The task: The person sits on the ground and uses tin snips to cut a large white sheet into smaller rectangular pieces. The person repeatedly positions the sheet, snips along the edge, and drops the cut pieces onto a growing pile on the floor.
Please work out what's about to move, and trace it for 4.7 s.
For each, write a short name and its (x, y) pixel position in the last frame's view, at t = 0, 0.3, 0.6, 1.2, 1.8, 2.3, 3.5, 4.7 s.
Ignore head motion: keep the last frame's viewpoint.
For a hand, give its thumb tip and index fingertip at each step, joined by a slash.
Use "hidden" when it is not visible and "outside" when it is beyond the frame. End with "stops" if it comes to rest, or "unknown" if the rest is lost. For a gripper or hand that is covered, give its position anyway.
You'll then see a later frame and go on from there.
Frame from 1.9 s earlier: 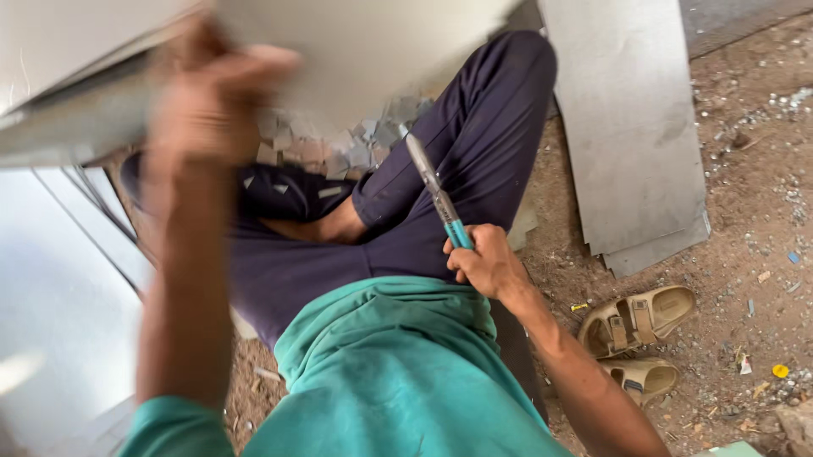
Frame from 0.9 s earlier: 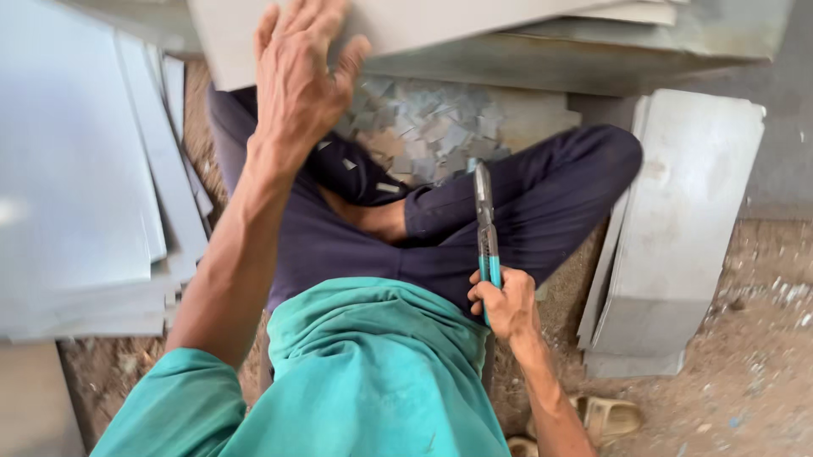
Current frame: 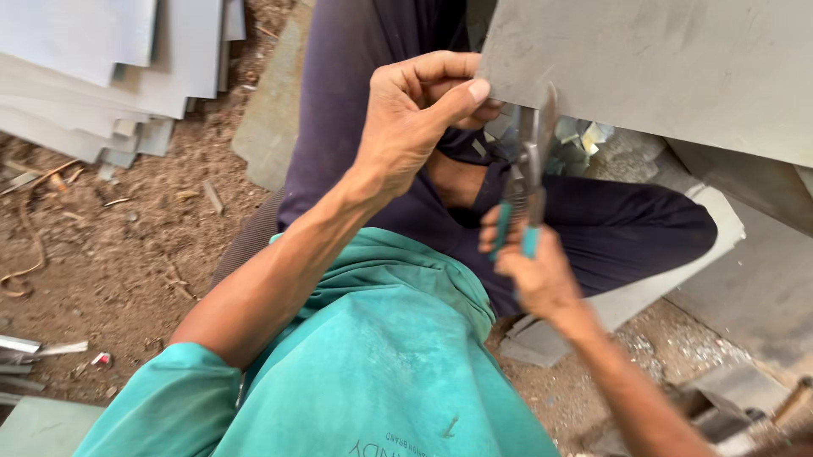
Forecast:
tin snips with teal handles: (527, 184) (499, 190) (502, 192) (501, 215) (530, 217) (522, 207) (554, 226) (548, 175)
large grey metal sheet: (654, 63) (679, 82) (680, 103) (606, 120) (563, 140) (603, 152) (698, 203) (477, 110)
left hand: (481, 89)/(491, 76) (497, 104)/(507, 90) (504, 109)/(514, 95) (493, 43)/(471, 88) (547, 144)/(554, 135) (566, 97)/(558, 109) (620, 179)/(603, 183) (505, 124)/(498, 51)
right hand: (498, 257)/(482, 224) (462, 265)/(455, 234) (470, 261)/(462, 236) (491, 268)/(483, 256) (480, 278)/(482, 218) (511, 247)/(519, 246) (501, 268)/(494, 249) (561, 239)/(554, 234)

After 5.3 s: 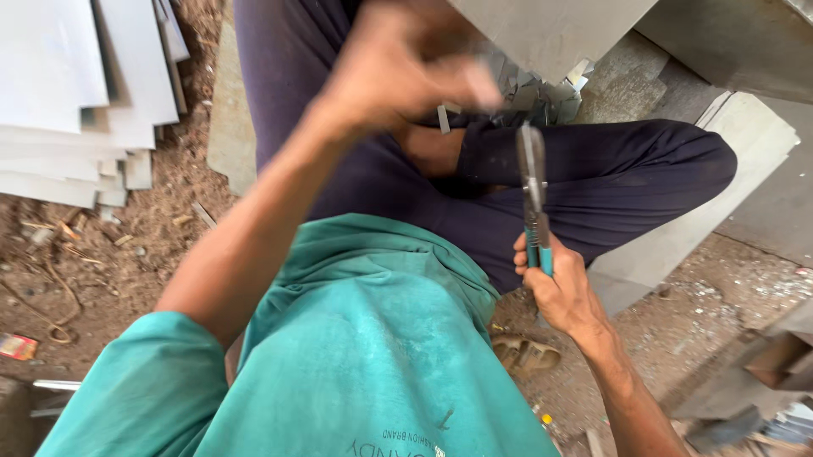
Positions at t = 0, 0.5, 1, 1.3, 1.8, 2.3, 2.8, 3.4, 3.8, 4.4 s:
tin snips with teal handles: (535, 206) (468, 146) (465, 202) (501, 181) (489, 153) (501, 102) (504, 200) (517, 146) (518, 143) (541, 182)
large grey metal sheet: (559, 28) (608, 65) (649, 15) outside (670, 229) stops
large creased grey metal sheet: hidden hidden hidden hidden outside outside outside (618, 50) (608, 59) (559, 77)
left hand: (494, 84)/(491, 77) (457, 51)/(442, 36) outside (686, 92)/(638, 79) outside (413, 21)/(369, 10) outside (462, 56)/(472, 58) (464, 58)/(474, 55) (522, 41)/(516, 52)
right hand: (536, 270)/(521, 248) (468, 231)/(452, 195) (475, 254)/(472, 249) (487, 236)/(481, 236) (509, 220)/(489, 188) (528, 179)/(517, 168) (520, 260)/(516, 260) (509, 225)/(492, 198) (524, 209)/(514, 192) (537, 252)/(523, 229)

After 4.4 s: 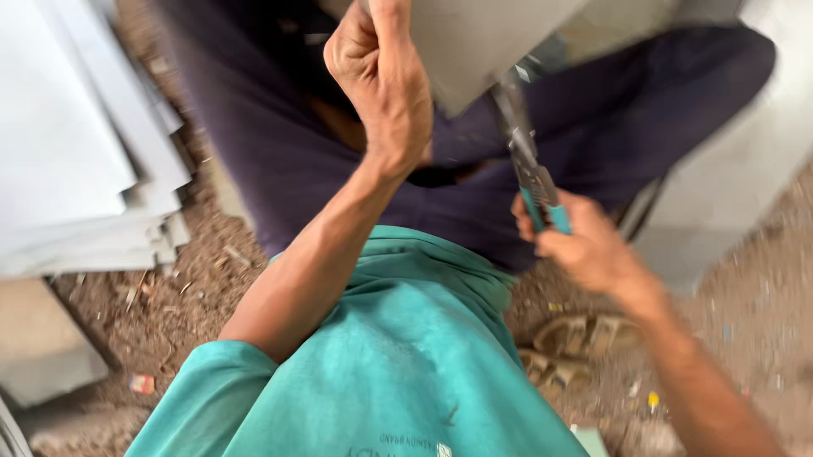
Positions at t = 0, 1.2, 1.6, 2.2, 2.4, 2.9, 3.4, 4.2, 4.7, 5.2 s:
tin snips with teal handles: (525, 155) (495, 197) (436, 109) (453, 130) (512, 172) (541, 160) (542, 148) (497, 223) stops
large creased grey metal sheet: (489, 38) hidden outside outside (421, 16) outside outside outside outside outside
right hand: (533, 234)/(517, 210) (494, 270)/(468, 226) (460, 204)/(428, 151) (476, 204)/(468, 198) (507, 235)/(495, 233) (492, 230)/(482, 179) (489, 218)/(480, 201) (546, 233)/(542, 228) (549, 296)/(548, 311) (642, 53)/(628, 22)

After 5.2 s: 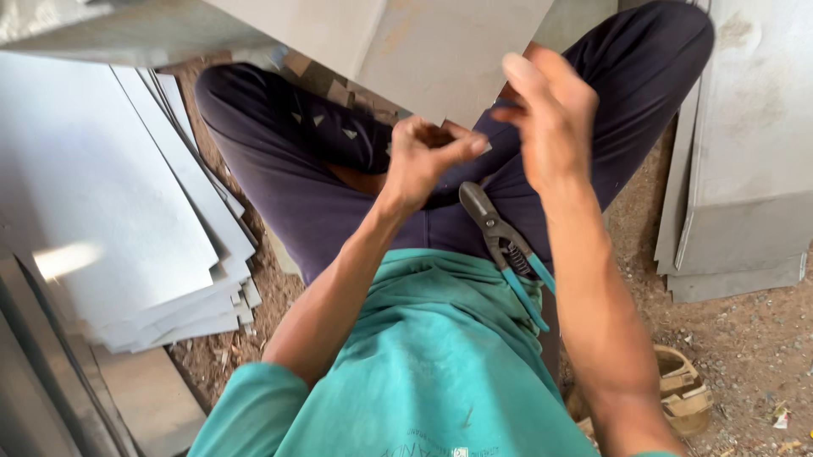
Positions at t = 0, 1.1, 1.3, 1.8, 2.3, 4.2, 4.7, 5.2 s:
tin snips with teal handles: (499, 239) (499, 239) (499, 239) (499, 239) (499, 239) (499, 239) (499, 239) (492, 188)
large creased grey metal sheet: (400, 44) (733, 195) (758, 200) (663, 165) (708, 167) (711, 202) (718, 114) (718, 114)
left hand: (474, 149)/(465, 140) (587, 143)/(582, 137) (658, 171)/(631, 144) (610, 174)/(609, 173) (663, 192)/(660, 190) (672, 116)/(669, 113) (580, 109)/(591, 93) outside
right hand: (516, 79)/(513, 58) (709, 257)/(708, 259) (725, 245)/(724, 254) (652, 262)/(621, 250) (640, 218)/(613, 205) (784, 240)/(758, 226) (675, 230)/(669, 230) (498, 231)/(525, 242)

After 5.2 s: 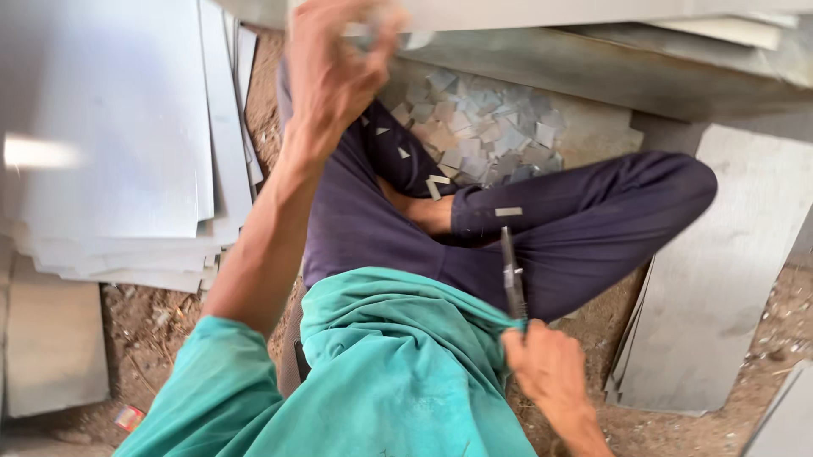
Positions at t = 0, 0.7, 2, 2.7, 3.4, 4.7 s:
tin snips with teal handles: (513, 286) (485, 305) (539, 272) (557, 327) (536, 295) (449, 206)
large grey metal sheet: (508, 13) (379, 44) (379, 44) (379, 44) hidden (410, 74)
left hand: outside (454, 256)/(462, 282) (538, 250)/(532, 280) (532, 285)/(533, 309) (506, 255)/(507, 284) (331, 152)/(337, 147)
right hand: (509, 324)/(529, 339) (526, 348)/(529, 374) (596, 419)/(609, 434) (609, 381)/(600, 395) (553, 282)/(521, 263) (477, 259)/(458, 242)

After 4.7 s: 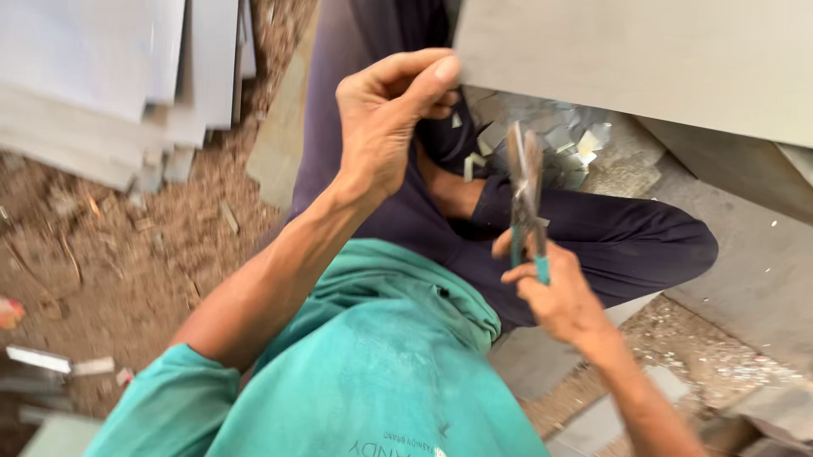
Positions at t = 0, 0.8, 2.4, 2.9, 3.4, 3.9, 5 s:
tin snips with teal handles: (526, 213) (539, 172) (553, 241) (571, 262) (563, 266) (541, 233) (581, 273)
large grey metal sheet: (642, 63) (609, 41) hidden (587, 137) (607, 178) (629, 155) (633, 163)
left hand: (443, 74)/(446, 64) (473, 14)/(460, 5) unknown
right hand: (525, 282)/(504, 247) (580, 230)/(580, 229) (558, 296)/(549, 286) (528, 308)/(523, 281) (525, 309)/(516, 297) (534, 314)/(512, 257) (528, 313)/(521, 292)

